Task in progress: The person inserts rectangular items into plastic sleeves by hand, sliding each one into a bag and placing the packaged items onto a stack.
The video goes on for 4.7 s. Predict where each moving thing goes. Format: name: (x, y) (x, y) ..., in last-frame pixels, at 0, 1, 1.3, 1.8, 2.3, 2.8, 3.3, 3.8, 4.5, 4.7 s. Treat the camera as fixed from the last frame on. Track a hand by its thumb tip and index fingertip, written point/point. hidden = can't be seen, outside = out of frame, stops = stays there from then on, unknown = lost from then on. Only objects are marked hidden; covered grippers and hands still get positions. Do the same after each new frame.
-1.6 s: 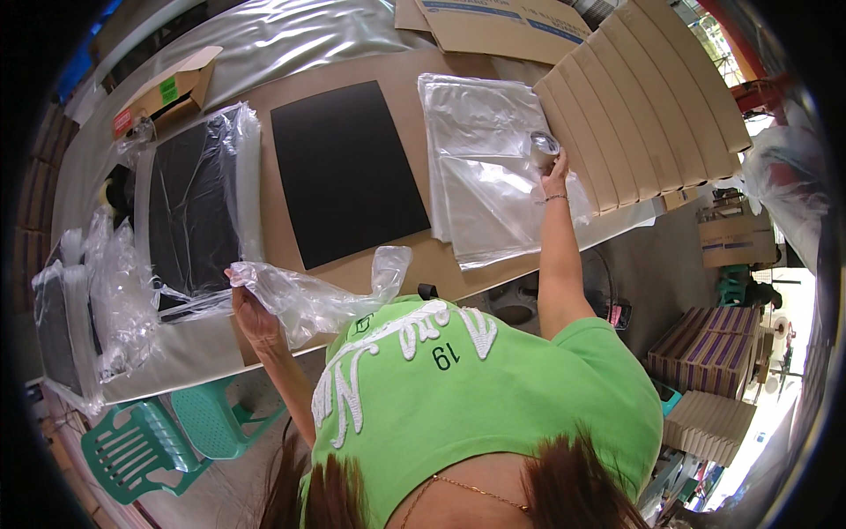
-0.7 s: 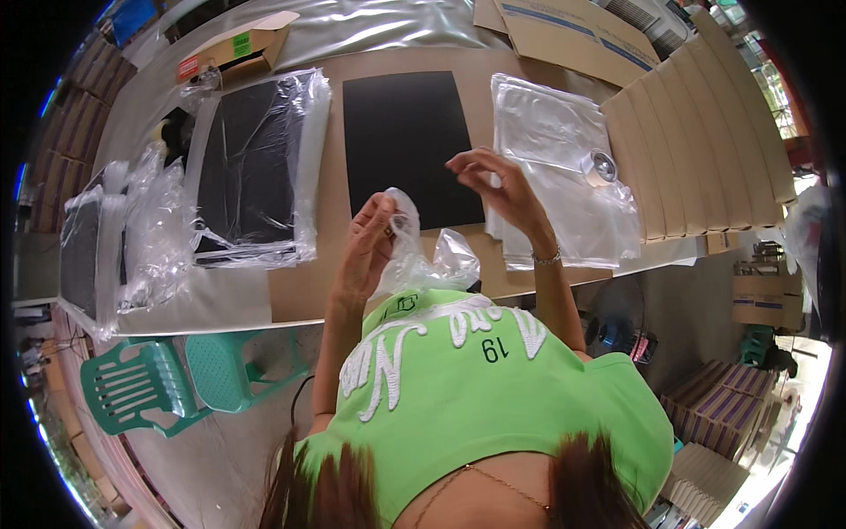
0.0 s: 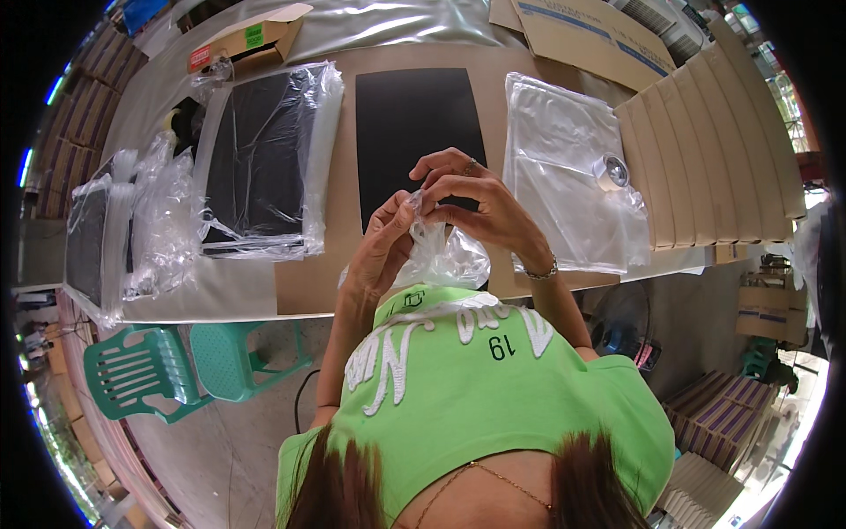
clear plastic sleeve: (430, 251) (415, 243) (405, 246) (404, 245) (448, 227) (413, 230) (425, 224) (464, 192) (408, 206) (469, 209)
left hand: (405, 199)/(413, 207) (346, 196)/(365, 192) (339, 189)/(362, 188) (311, 194)/(323, 193) (427, 222)/(415, 195) (337, 172)/(373, 171) (304, 218)/(341, 202) (373, 227)/(399, 225) (292, 184)/(319, 176) (356, 248)/(387, 229)
right hand: (429, 223)/(424, 206) (472, 192)/(474, 179) (429, 251)/(409, 206) (470, 198)/(465, 180) (476, 145)/(467, 142) (471, 183)/(444, 189) (501, 153)/(488, 174) (573, 145)/(553, 126) (534, 211)/(491, 223) (606, 167)/(576, 151)

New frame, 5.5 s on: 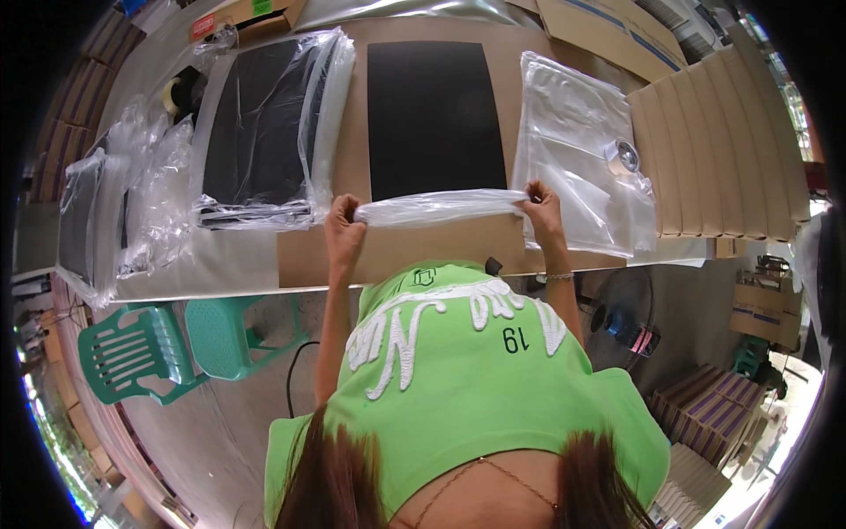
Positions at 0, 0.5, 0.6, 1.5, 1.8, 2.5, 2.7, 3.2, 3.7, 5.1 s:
clear plastic sleeve: (440, 208) (440, 214) (440, 211) (440, 257) (440, 221) (478, 214) (502, 237) (502, 314) (460, 335) (467, 336)
black board with white back: (435, 122) (432, 122) (429, 121) hidden hidden (513, 223) (575, 226) (559, 301) (468, 332) (467, 335)
left hand: (358, 224)/(362, 209) (374, 232)/(369, 184) (370, 233)/(365, 185) (248, 297)/(224, 209) (234, 282)/(198, 160) (280, 215)/(277, 156) (305, 216)/(304, 155) (352, 270)/(352, 195) (356, 222)/(344, 191) (379, 259)/(381, 234)
right hand: (517, 201)/(519, 191) (514, 199)/(510, 165) (518, 196)/(512, 163) (668, 208)/(675, 187) (685, 211)/(685, 179) (679, 203)/(649, 150) (672, 218)/(643, 166) (598, 237)/(577, 189) (517, 209)/(516, 188) (511, 238)/(505, 224)

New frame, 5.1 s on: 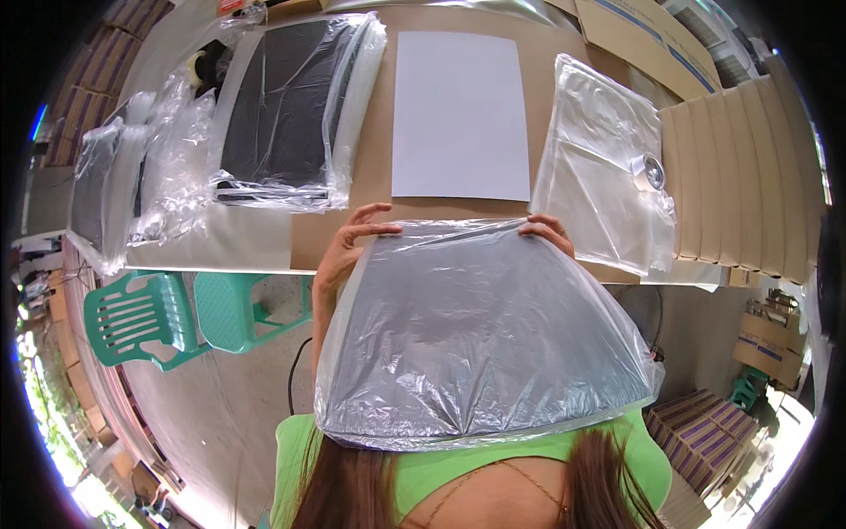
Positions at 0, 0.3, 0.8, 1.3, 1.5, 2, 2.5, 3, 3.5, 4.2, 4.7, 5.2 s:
clear plastic sleeve: (473, 337) (473, 136) (314, 90) (295, 107) (295, 99) stops
black board with white back: (473, 337) (473, 136) (316, 89) (295, 103) (297, 96) stops
clear plastic sleeve: hidden hidden hidden hidden hidden hidden (614, 198) (624, 205) (696, 174) (573, 79) (596, 36) (621, 105)
left hand: (393, 250)/(398, 224) (389, 206)/(393, 208) (240, 166)/(233, 150) (230, 156)/(217, 146) (252, 140)/(237, 131) (309, 143)/(294, 134) (297, 156)/(289, 145) (297, 158)/(291, 147) (338, 118)/(334, 99) (432, 33)/(467, 31) (456, 107)/(494, 90) (540, 154)/(526, 85)
right hand: (529, 242)/(524, 227) (514, 223)/(516, 219) (500, 218)/(497, 214) (503, 214)/(498, 208) (540, 201)/(536, 193) (604, 185)/(604, 181) (641, 190)/(663, 189) (658, 212)/(663, 214) (726, 157)/(725, 158) (704, 65)/(691, 60) (730, 88)/(719, 81) (730, 95)/(719, 89)

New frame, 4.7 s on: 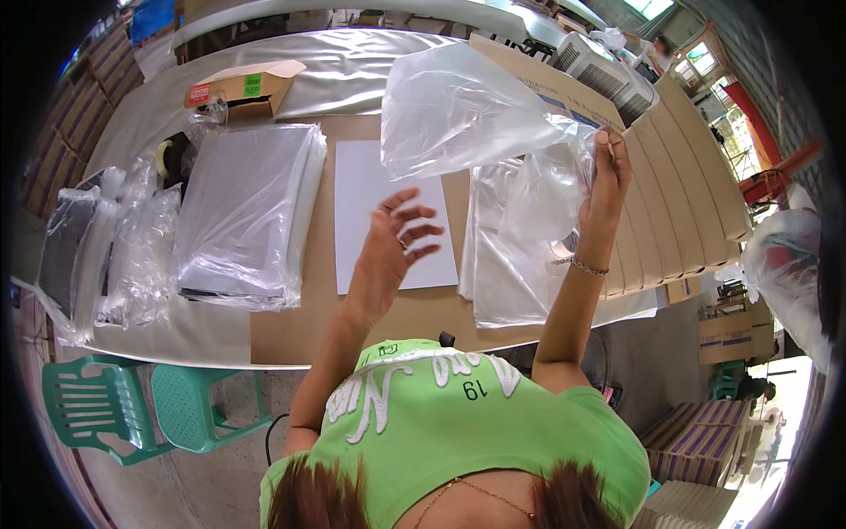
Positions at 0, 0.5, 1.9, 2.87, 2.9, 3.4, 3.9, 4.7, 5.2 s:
clear plastic sleeve: (489, 132) (514, 183) (495, 258) (488, 260) (488, 256) (494, 244) (482, 270) (493, 311) (495, 257)
left hand: (386, 211)/(414, 193) (452, 237)/(435, 186) (449, 169)/(452, 159) (471, 274)/(471, 240) (470, 275)/(469, 244) (456, 221)/(455, 232) (448, 226)/(451, 228) (445, 240)/(447, 236) (389, 185)/(371, 167)
right hand: (603, 135)/(594, 132) (605, 140)/(595, 140) (475, 184)/(487, 142) (519, 145)/(518, 145) (523, 144)/(522, 144) (529, 149)/(528, 149) (490, 175)/(502, 139) (459, 248)/(463, 233) (537, 183)/(532, 175)

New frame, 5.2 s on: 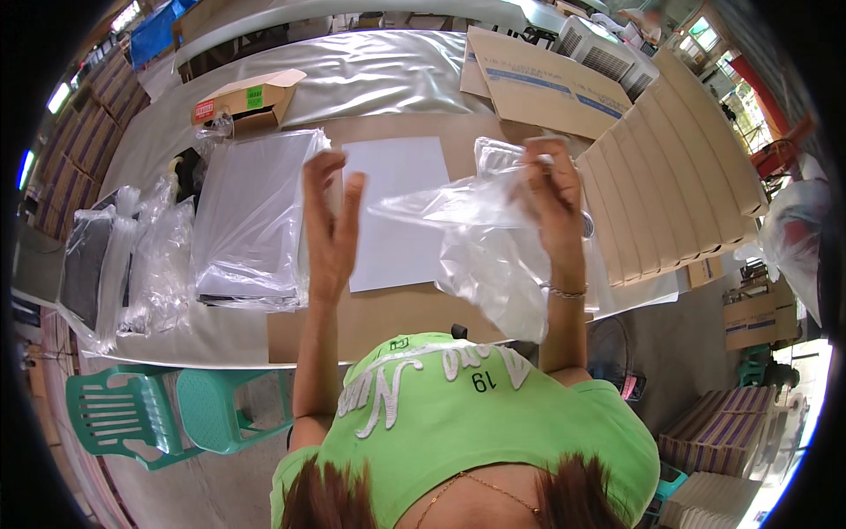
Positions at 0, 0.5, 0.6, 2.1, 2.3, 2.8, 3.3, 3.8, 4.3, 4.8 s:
clear plastic sleeve: (489, 245) (439, 268) (436, 253) (410, 286) (412, 298) (414, 295) (412, 245) (412, 267) (415, 270) (405, 189)
white rectangular board: (397, 212) (397, 212) (397, 212) (397, 212) (404, 219) (403, 217) (401, 204) (391, 213) (392, 216) (386, 171)
left hand: (375, 182)/(357, 168) (373, 222)/(396, 217) (373, 237)/(399, 231) (337, 300)/(338, 289) (341, 318)/(343, 279) (348, 317)/(349, 276) (318, 266)/(327, 236) (325, 289)/(338, 262) (336, 285)/(342, 258) (304, 208)/(317, 181)
right hand: (523, 164)/(518, 157) (546, 207)/(521, 197) (552, 191)/(532, 176) (475, 277)/(476, 271) (476, 283)/(472, 262) (477, 279)/(472, 248) (503, 235)/(493, 210) (498, 262)/(486, 242) (502, 266)/(489, 241) (504, 181)/(498, 160)

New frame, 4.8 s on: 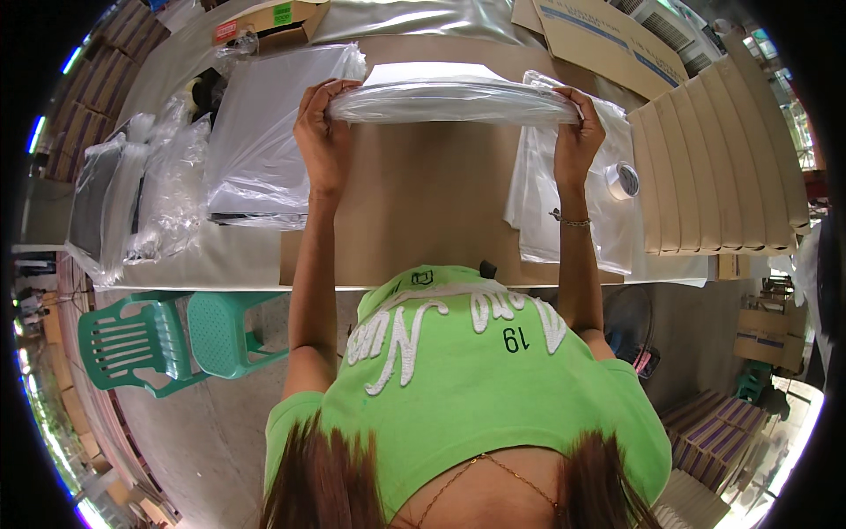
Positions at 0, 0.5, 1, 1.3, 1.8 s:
clear plastic sleeve: (452, 103) (451, 123) (446, 126) (443, 136) (441, 205)
white rectangular board: (436, 73) (432, 76) (432, 77) (433, 84) (436, 124)
left hand: (335, 114)/(352, 85) (363, 124)/(346, 81) (356, 126)/(339, 88) (355, 129)/(345, 108) (364, 206)/(366, 186)
right hand: (562, 115)/(558, 91) (550, 134)/(557, 103) (551, 131)/(557, 103) (547, 142)/(551, 120) (525, 215)/(517, 188)

